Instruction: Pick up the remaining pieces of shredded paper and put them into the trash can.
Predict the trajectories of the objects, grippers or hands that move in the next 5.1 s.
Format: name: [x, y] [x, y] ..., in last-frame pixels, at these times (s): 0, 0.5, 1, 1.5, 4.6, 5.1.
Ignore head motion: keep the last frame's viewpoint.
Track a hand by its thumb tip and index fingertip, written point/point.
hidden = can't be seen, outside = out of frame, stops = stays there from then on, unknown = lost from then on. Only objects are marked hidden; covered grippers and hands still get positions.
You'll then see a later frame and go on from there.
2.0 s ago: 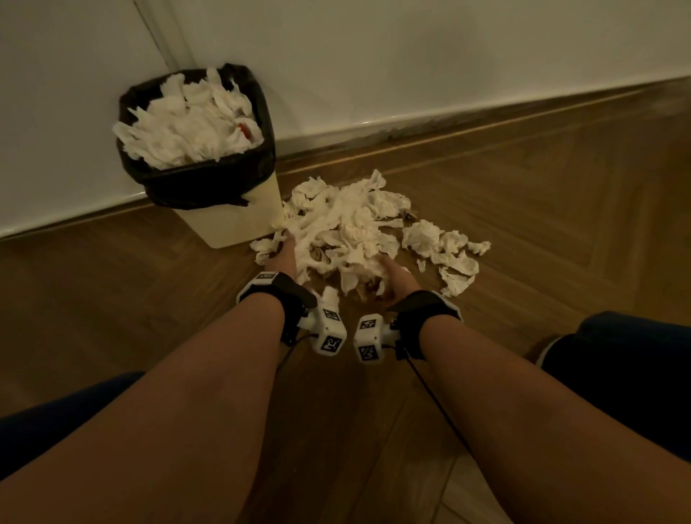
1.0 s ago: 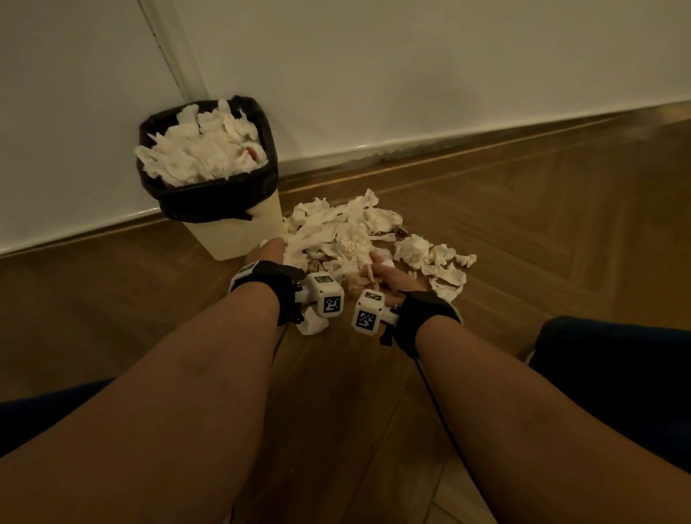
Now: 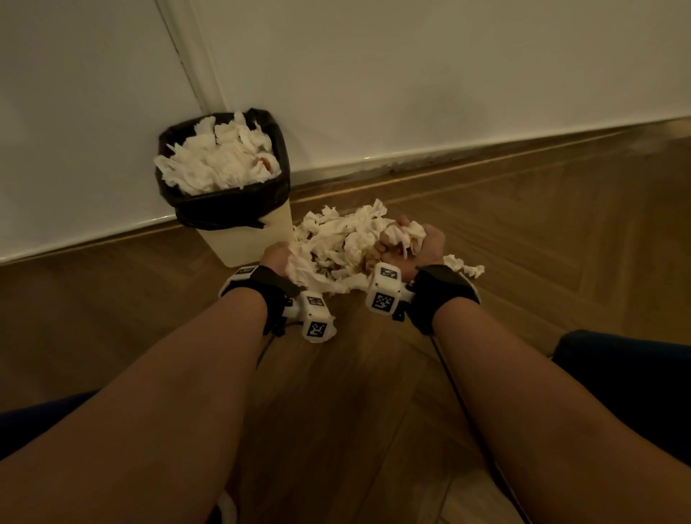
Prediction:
crumpled white paper wad: [308, 274] [291, 147] outside [185, 60] [265, 169] hidden
bunch of white and brown paper scraps: [397, 240] [426, 139] outside [249, 53] [284, 156] hidden
left hand: [297, 249]/[300, 252] [280, 166]/[291, 122] [188, 26]/outside [187, 75]/[177, 48] [249, 135]/[246, 151] [243, 144]/[247, 173]
right hand: [408, 226]/[402, 228] [450, 130]/[445, 125] outside [267, 36]/[266, 38] [276, 141]/[285, 148] [376, 154]/[373, 168]

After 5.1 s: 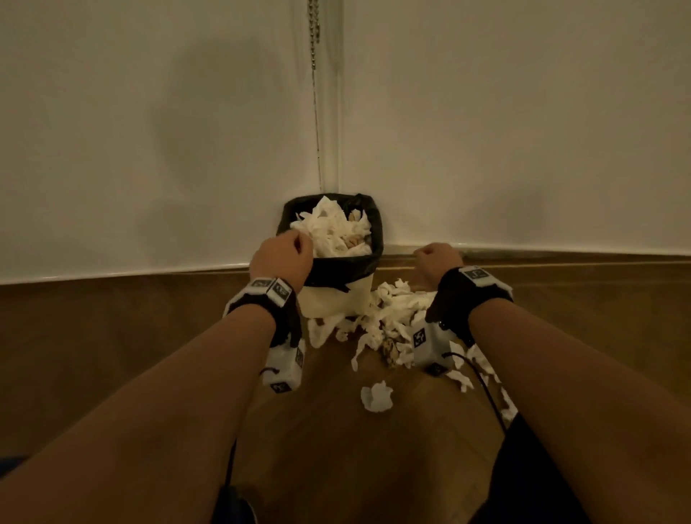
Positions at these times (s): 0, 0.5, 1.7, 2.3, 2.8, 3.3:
small rounded white paper scrap: [377, 397] [377, 397] [377, 397] [374, 381] [371, 382] [365, 358]
white paper strip: [323, 328] [323, 328] [323, 328] [342, 341] [368, 379] [353, 375]
left hand: [303, 230]/[300, 252] [334, 362]/[333, 347] [375, 391]/[351, 362] [343, 377]/[344, 351] [364, 382]/[361, 375] [345, 366]/[349, 366]
right hand: [419, 252]/[415, 262] [400, 352]/[400, 352] [391, 374]/[392, 365] [394, 377]/[389, 372] [383, 383]/[370, 370] [384, 361]/[381, 343]

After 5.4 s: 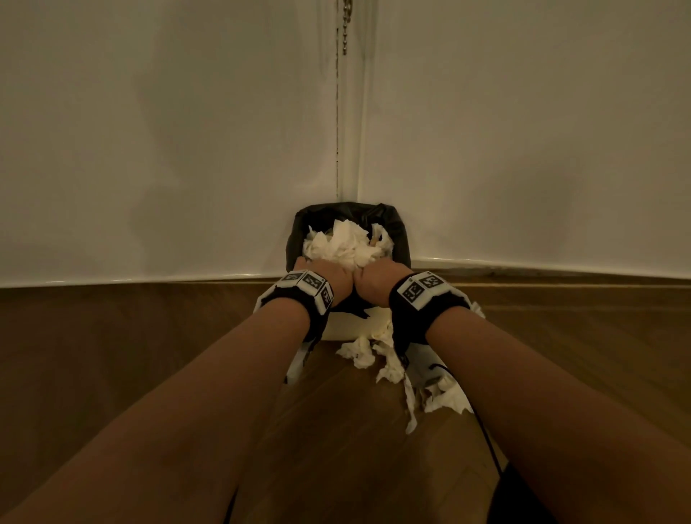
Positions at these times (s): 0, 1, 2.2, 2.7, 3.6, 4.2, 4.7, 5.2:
bunch of shredded white paper: [453, 372] [453, 372] [443, 365] [441, 366] [435, 335] [420, 250] [348, 244] [338, 246]
left hand: [343, 272]/[334, 277] [418, 308]/[422, 306] [385, 397]/[393, 385] [396, 372]/[393, 354] [396, 340]/[399, 322] [367, 252]/[382, 247] [320, 251]/[332, 240] [327, 255]/[332, 260]
right hand: [361, 273]/[366, 280] [463, 298]/[470, 313] [445, 400]/[443, 388] [472, 359]/[475, 355] [464, 326]/[461, 314] [454, 260]/[456, 239] [362, 241]/[364, 232] [345, 265]/[351, 257]

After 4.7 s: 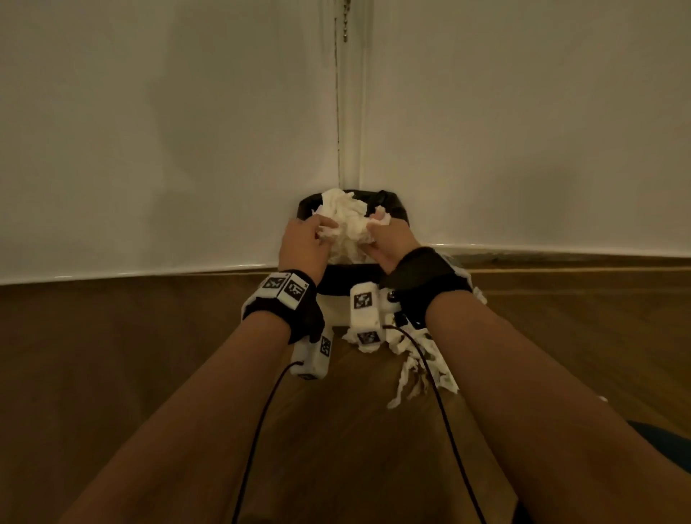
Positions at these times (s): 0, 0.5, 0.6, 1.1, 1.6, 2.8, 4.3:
cluster of crumpled white paper pieces: [549, 382] [549, 382] [549, 382] [549, 382] [549, 382] [549, 382] [536, 408]
left hand: [325, 236]/[336, 226] [332, 241]/[337, 246] [334, 246]/[334, 250] [332, 262]/[330, 262] [340, 259]/[332, 263] [618, 339]/[616, 336] [521, 390]/[525, 391]
right hand: [365, 226]/[368, 218] [349, 251]/[355, 244] [345, 251]/[351, 246] [342, 254]/[350, 255] [349, 256]/[356, 248] outside [551, 434]/[541, 426]

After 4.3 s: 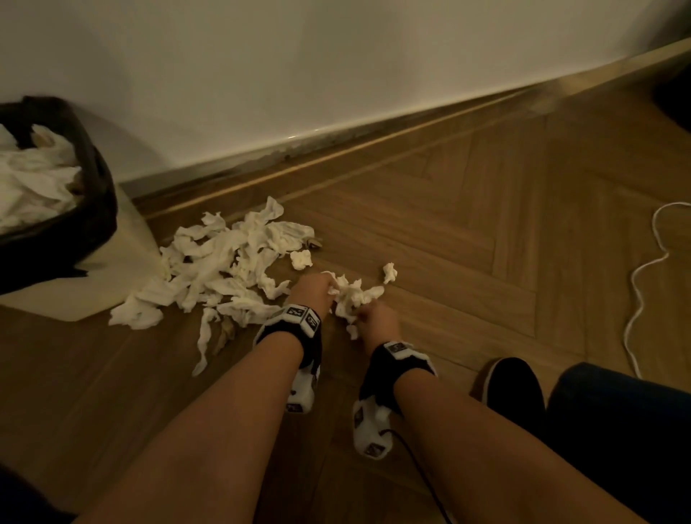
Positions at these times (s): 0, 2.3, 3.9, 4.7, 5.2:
cluster of crumpled white paper pieces: [349, 298] outside [2, 144] hidden hidden
left hand: [329, 289]/[335, 287] outside outside [212, 287]/[229, 280] [285, 334]/[287, 291]
right hand: [360, 317]/[355, 312] outside outside [325, 281]/[323, 277] [346, 321]/[353, 277]

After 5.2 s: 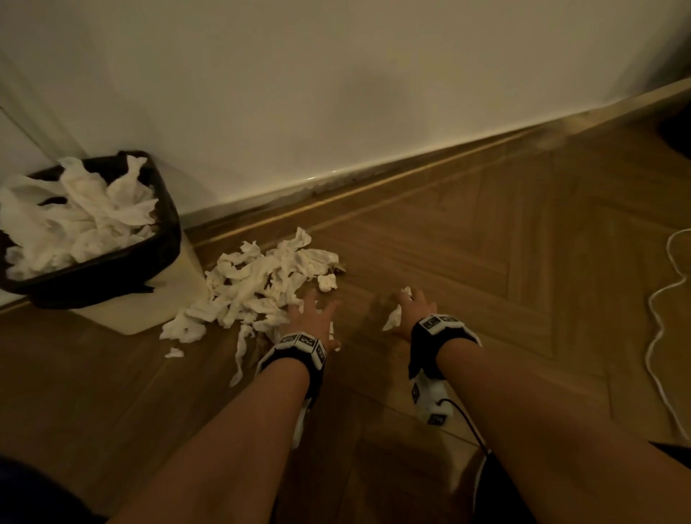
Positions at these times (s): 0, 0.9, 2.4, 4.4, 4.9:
torn white paper piece: [330, 336] [337, 336] [274, 310] hidden hidden
small crumpled white paper scrap: [394, 318] [392, 328] [379, 313] hidden hidden
left hand: [336, 341]/[336, 302] [329, 337]/[334, 328] [274, 306]/[275, 300] unknown
right hand: [389, 330]/[393, 292] [397, 327]/[395, 325] [379, 316]/[378, 298] unknown

